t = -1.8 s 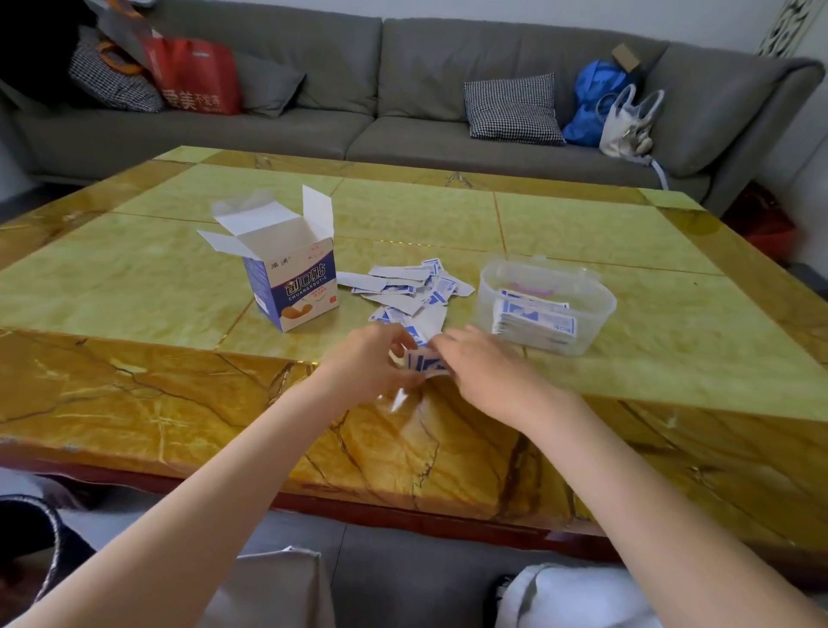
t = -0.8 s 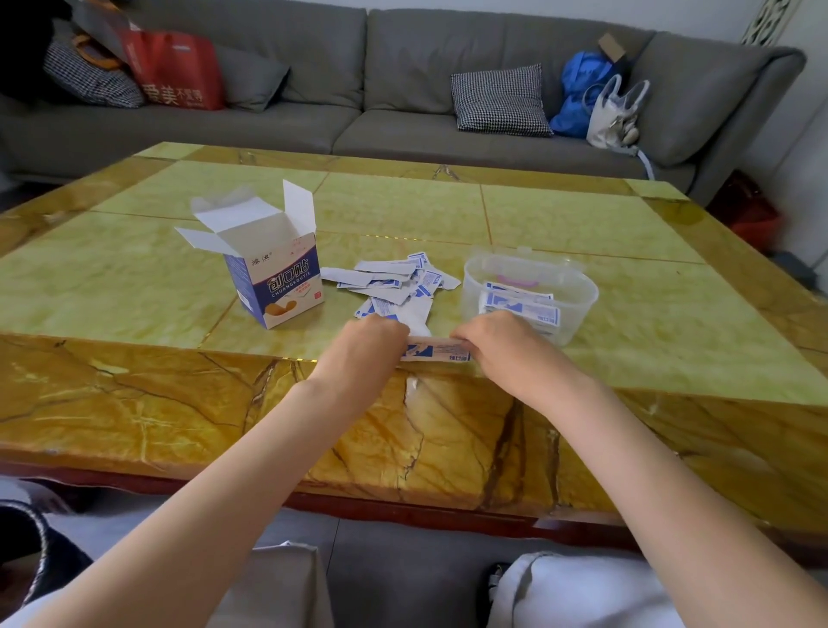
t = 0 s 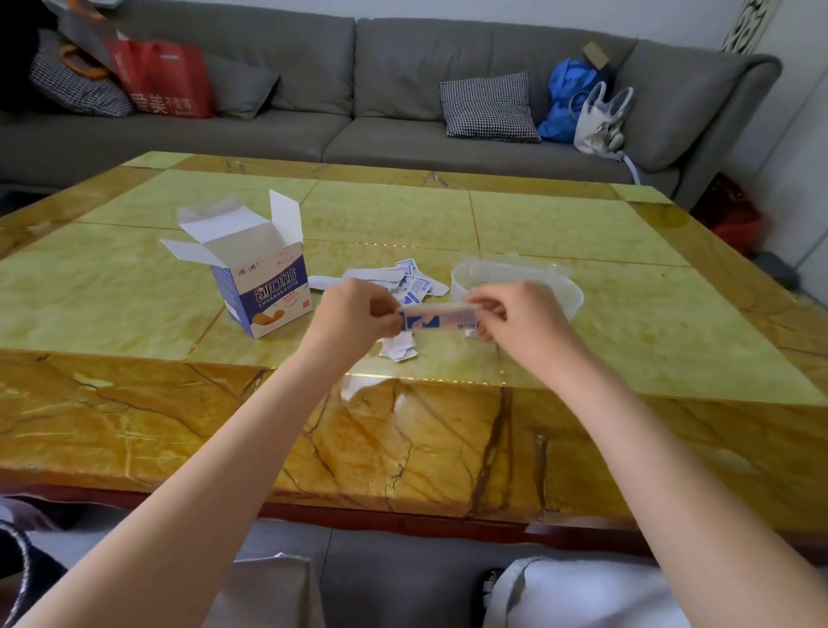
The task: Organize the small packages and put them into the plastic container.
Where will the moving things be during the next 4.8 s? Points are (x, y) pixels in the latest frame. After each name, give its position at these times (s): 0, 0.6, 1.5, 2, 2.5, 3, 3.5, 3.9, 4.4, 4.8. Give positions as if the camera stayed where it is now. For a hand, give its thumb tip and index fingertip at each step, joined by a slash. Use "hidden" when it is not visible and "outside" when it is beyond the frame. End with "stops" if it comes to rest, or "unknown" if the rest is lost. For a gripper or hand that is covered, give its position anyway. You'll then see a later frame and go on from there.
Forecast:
stack of blue and white bandage packets: (439, 316) (514, 269) (512, 280) (497, 291) stops
stack of blue and white bandage packets: hidden hidden hidden (381, 336) (384, 350) (391, 322) (401, 326) (410, 312) (447, 326) (468, 313)
left hand: (394, 318)/(400, 314) (472, 258)/(481, 262) (468, 247)/(472, 253) (358, 337)/(382, 315) (343, 350)/(370, 322) (316, 364)/(348, 341) (338, 344)/(312, 341) (387, 327)/(400, 314) (402, 364)/(402, 349) (407, 344)/(386, 342)
right hand: (483, 305)/(462, 297) (539, 261)/(536, 280) (533, 239)/(533, 272) (379, 348)/(369, 324) (389, 354)/(379, 341) (407, 320)/(405, 334) (411, 315)/(414, 309) (411, 294)/(407, 290) (450, 327)/(432, 300) (455, 292)/(445, 301)

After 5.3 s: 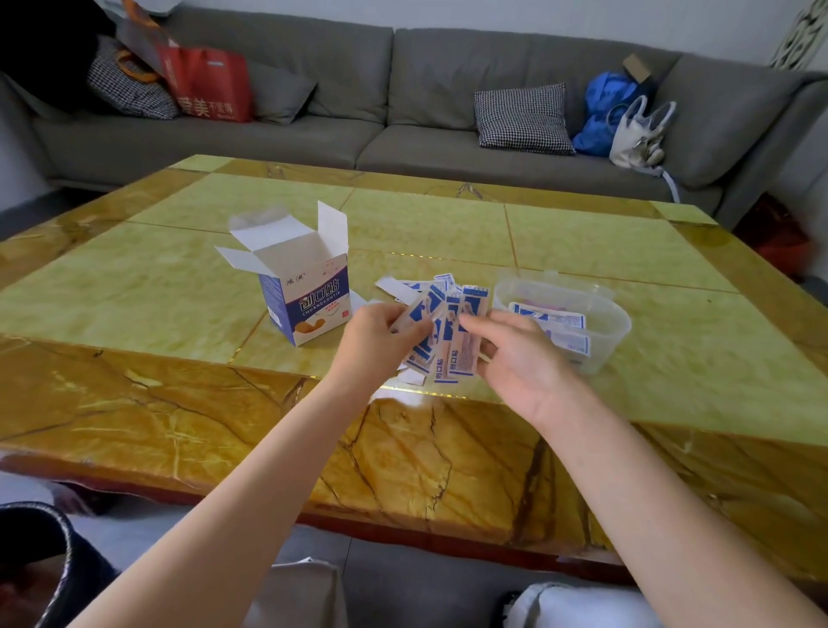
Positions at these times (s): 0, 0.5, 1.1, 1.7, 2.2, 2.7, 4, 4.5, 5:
stack of blue and white bandage packets: (457, 334) (461, 339) (522, 304) (465, 390) (459, 342) (444, 373) (458, 368) (462, 369) (554, 294)
left hand: (429, 315)/(428, 325) (441, 329)/(417, 354) (424, 342)/(432, 344) (438, 381)/(427, 384) (442, 327)/(443, 331) (454, 385)/(445, 364) (428, 357)/(433, 349) (432, 347)/(432, 354) (516, 269)/(514, 268)
right hand: (457, 317)/(449, 312) (457, 319)/(457, 314) (514, 281)/(513, 272) (453, 378)/(436, 356) (450, 328)/(450, 313) (452, 378)/(440, 360) (483, 364)/(466, 356) (503, 364)/(479, 362) (596, 283)/(593, 270)

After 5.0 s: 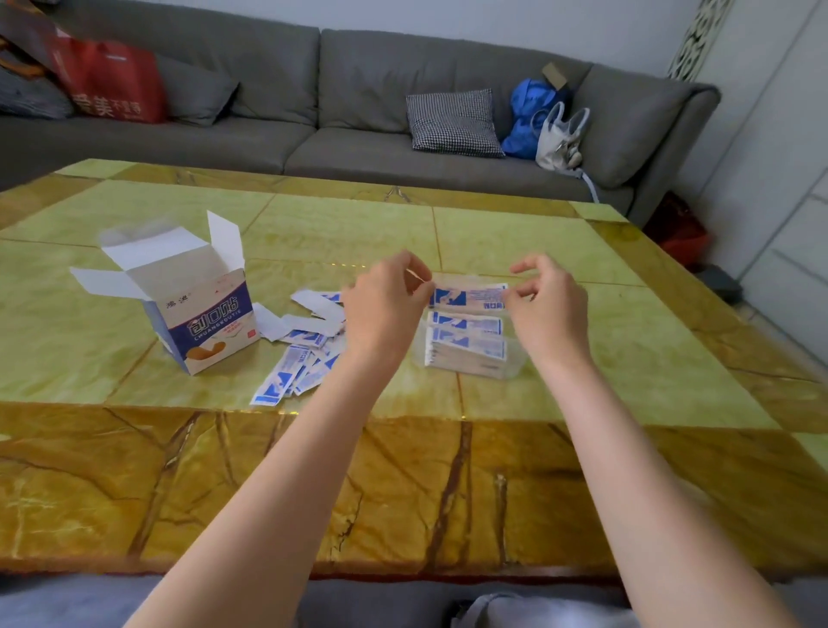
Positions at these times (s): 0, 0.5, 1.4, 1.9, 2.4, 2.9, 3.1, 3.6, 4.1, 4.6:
stack of blue and white bandage packets: (467, 298) (473, 321) (465, 325) stops
stack of blue and white bandage packets: hidden hidden hidden (347, 397) (362, 344) (286, 407) (325, 342) (373, 363) (399, 364) (385, 332)
left hand: (429, 274)/(428, 273) (429, 281)/(423, 301) (313, 358)/(296, 338) (303, 390)/(299, 355) (303, 392)/(288, 373) (273, 405)/(285, 403) (274, 382)/(282, 360) (340, 355)/(336, 340) (323, 364)/(327, 370) (336, 359)/(358, 340)
right hand: (510, 285)/(507, 272) (519, 305)/(504, 303) (342, 356)/(331, 337) (337, 404)/(332, 395) (362, 338)/(381, 358) (289, 397)/(284, 396) (329, 339)/(319, 315) (375, 359)/(370, 342) (391, 355)/(388, 354) (391, 316)/(388, 300)

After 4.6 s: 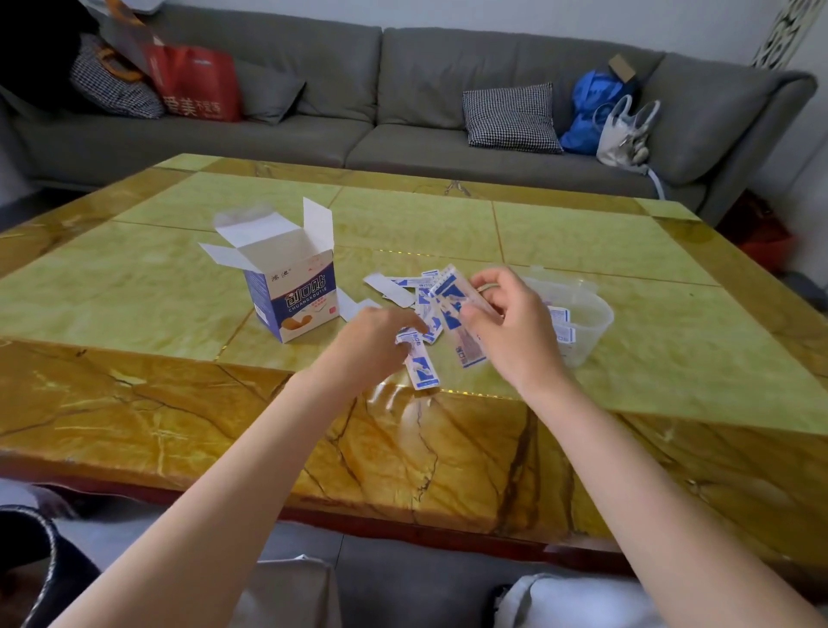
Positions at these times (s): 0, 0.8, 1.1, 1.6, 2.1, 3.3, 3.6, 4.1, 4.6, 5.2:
stack of blue and white bandage packets: (459, 315) (429, 403) (439, 400) (438, 365) (421, 378) (452, 356) (527, 260) (538, 304) stops
left hand: (408, 339)/(427, 323) (420, 346)/(374, 337) (427, 354)/(404, 330) (422, 371)/(414, 362) (407, 396)/(402, 364) (416, 346)/(425, 335) (488, 249)/(481, 241) (503, 273)/(506, 276) (512, 276)/(518, 288) (521, 284)/(528, 300)
right hand: (465, 300)/(463, 285) (449, 386)/(418, 391) (447, 400)/(429, 385) (444, 367)/(432, 351) (445, 381)/(446, 365) (488, 361)/(467, 355) (567, 260)/(575, 256) (576, 288)/(568, 291) (588, 294)/(572, 299) (548, 272)/(554, 316)

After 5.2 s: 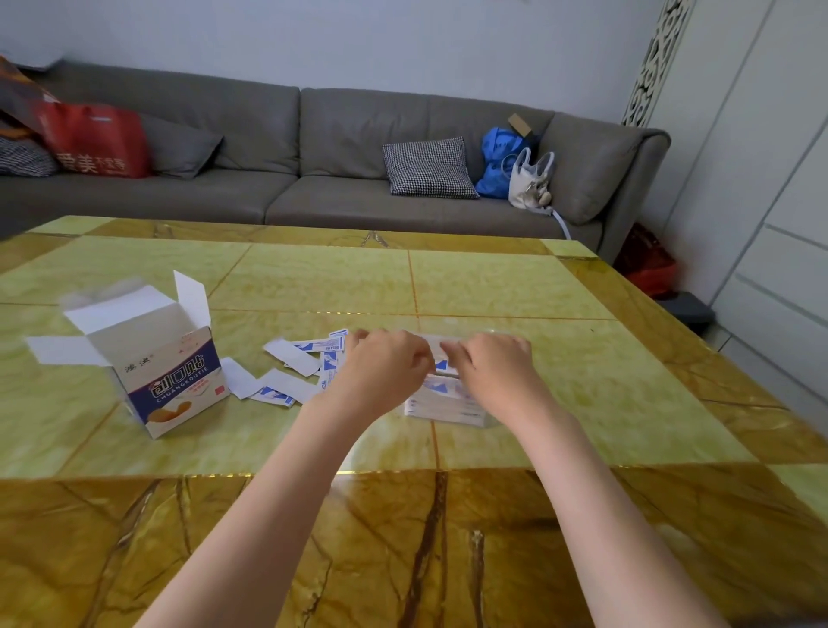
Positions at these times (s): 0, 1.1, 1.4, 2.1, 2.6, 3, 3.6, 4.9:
bunch of blue and white bandage packets: hidden (281, 414) (296, 453) (334, 411) (294, 421) (329, 435) (329, 426) (324, 405)
left hand: (417, 345)/(430, 359) (255, 408)/(264, 396) (280, 473)/(277, 439) (281, 439)/(281, 403) (280, 412)/(286, 406) (274, 482)/(306, 448) (280, 480)/(290, 446) (297, 405)/(302, 403)
right hand: (442, 331)/(455, 374) (268, 400)/(265, 378) (290, 458)/(297, 445) (334, 416)/(337, 417) (299, 423)/(305, 420) (351, 422)/(336, 426) (341, 418)/(328, 410) (333, 400)/(314, 404)

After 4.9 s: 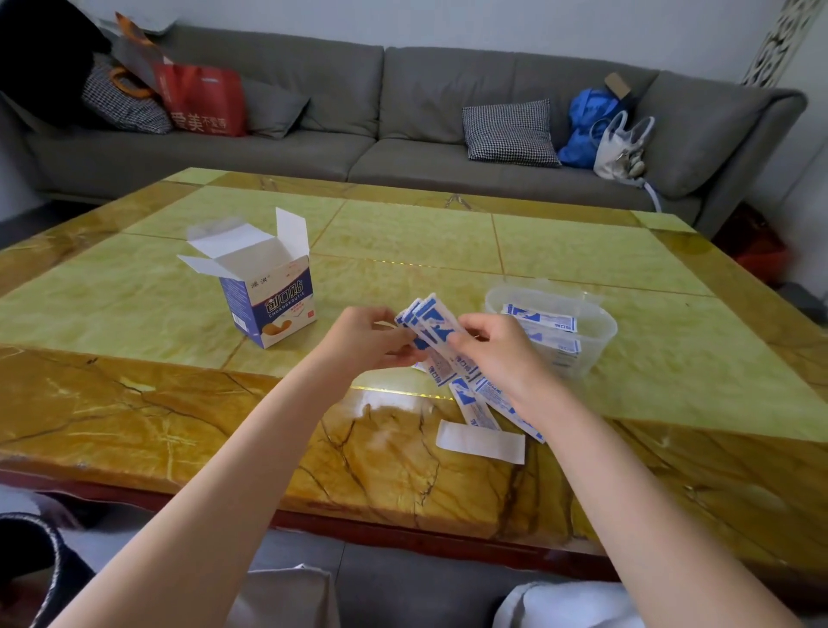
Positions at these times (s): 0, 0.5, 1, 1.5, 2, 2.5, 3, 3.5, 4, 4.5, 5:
bunch of blue and white bandage packets: (437, 335) (518, 388) (453, 390) (474, 321) (497, 365) (456, 368) (477, 351) (456, 349) (487, 323) (467, 361) (503, 376)
white-backed bandage packet: (481, 442) (481, 442) (481, 442) (481, 442) (481, 442) (481, 442) (481, 442) (481, 442) (481, 442) (481, 442) (504, 445)
white-backed bandage packet: hidden hidden hidden (420, 420) (424, 433) (419, 427) (427, 372) hidden hidden hidden hidden
left hand: (415, 333)/(416, 332) (466, 406)/(480, 374) (427, 367)/(434, 354) (432, 349)/(431, 339) (438, 436)/(433, 414) (427, 444)/(444, 423) (426, 375)/(411, 372) (440, 329)/(450, 316) (465, 318)/(470, 318) (436, 352)/(449, 354) (475, 418)/(482, 410)
right hand: (447, 332)/(430, 333) (515, 371)/(519, 389) (458, 377)/(449, 378) (482, 322)/(471, 303) (503, 374)/(528, 383) (463, 376)/(478, 388) (466, 349)/(452, 345) (454, 346)/(436, 338) (486, 317)/(469, 310) (472, 360)/(469, 376) (521, 380)/(506, 362)

